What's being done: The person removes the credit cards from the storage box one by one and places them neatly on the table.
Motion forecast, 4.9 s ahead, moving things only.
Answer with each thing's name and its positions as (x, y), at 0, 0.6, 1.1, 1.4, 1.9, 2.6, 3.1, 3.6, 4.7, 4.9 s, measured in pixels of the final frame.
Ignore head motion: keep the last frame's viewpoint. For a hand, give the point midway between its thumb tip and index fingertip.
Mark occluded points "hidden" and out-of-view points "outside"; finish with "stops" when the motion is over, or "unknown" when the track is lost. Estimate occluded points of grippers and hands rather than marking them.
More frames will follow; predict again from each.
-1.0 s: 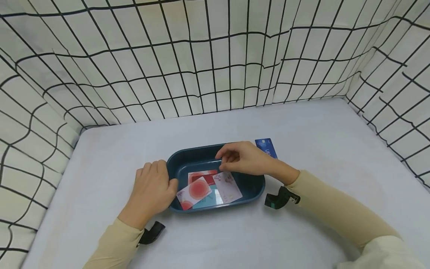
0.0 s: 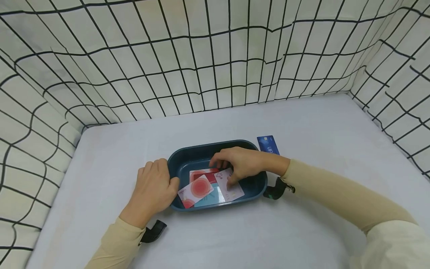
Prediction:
pale pink floral card: (229, 185) (230, 185) (229, 185) (227, 184) (225, 184) (223, 185) (222, 185) (220, 184) (221, 181) (223, 181)

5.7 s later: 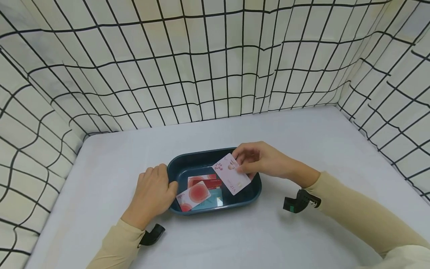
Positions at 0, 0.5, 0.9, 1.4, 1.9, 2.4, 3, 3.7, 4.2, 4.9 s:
pale pink floral card: (232, 174) (238, 170) (244, 166) (254, 159) (263, 150) (271, 145) (274, 147) (278, 149) stops
right hand: (226, 165) (233, 161) (240, 158) (250, 152) (260, 145) (267, 140) (270, 142) (274, 144) stops

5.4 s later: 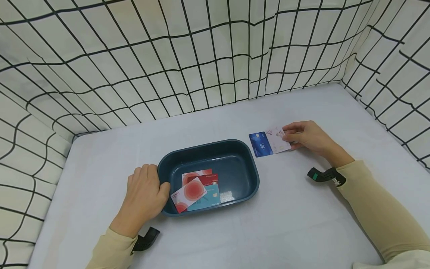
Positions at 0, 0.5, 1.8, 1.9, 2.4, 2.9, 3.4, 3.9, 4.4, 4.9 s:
right hand: (273, 134) (273, 132) (272, 131) (270, 130) (256, 135) (242, 142) (223, 153) (204, 163) (188, 169) (170, 173)

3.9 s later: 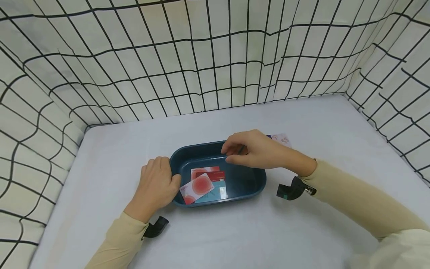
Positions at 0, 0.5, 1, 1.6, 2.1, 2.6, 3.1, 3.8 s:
right hand: (218, 158) (202, 163) (186, 165) (175, 165) (176, 169) (178, 176) (176, 176) (178, 180)

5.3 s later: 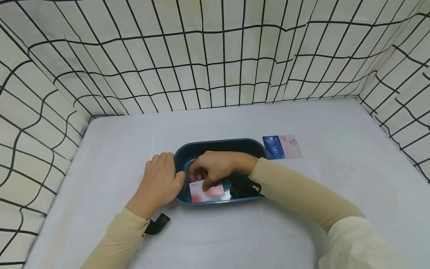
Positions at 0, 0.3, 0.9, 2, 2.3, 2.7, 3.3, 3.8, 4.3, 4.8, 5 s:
white card with red circle: (207, 190) (210, 191) (209, 191) (211, 191) (212, 191) (211, 191) (209, 185) (209, 184) (204, 178) (204, 169) (203, 167)
right hand: (191, 185) (193, 186) (191, 181) (195, 181) (196, 182) (195, 181) (194, 174) (194, 172) (193, 165) (194, 156) (194, 154)

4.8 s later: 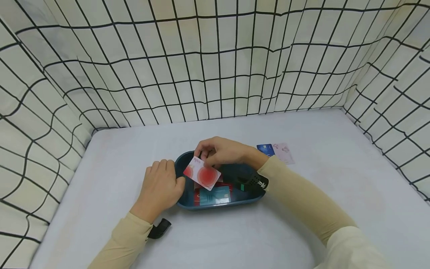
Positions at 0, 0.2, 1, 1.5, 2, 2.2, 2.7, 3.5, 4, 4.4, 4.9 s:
white card with red circle: (202, 173) (201, 172) (208, 166) (221, 164) (238, 159) (245, 158) (263, 152) (278, 147) (285, 145) (290, 145) (294, 147)
right hand: (193, 162) (193, 160) (202, 153) (216, 150) (234, 146) (240, 145) (259, 140) (275, 136) (282, 134) (287, 135) (290, 136)

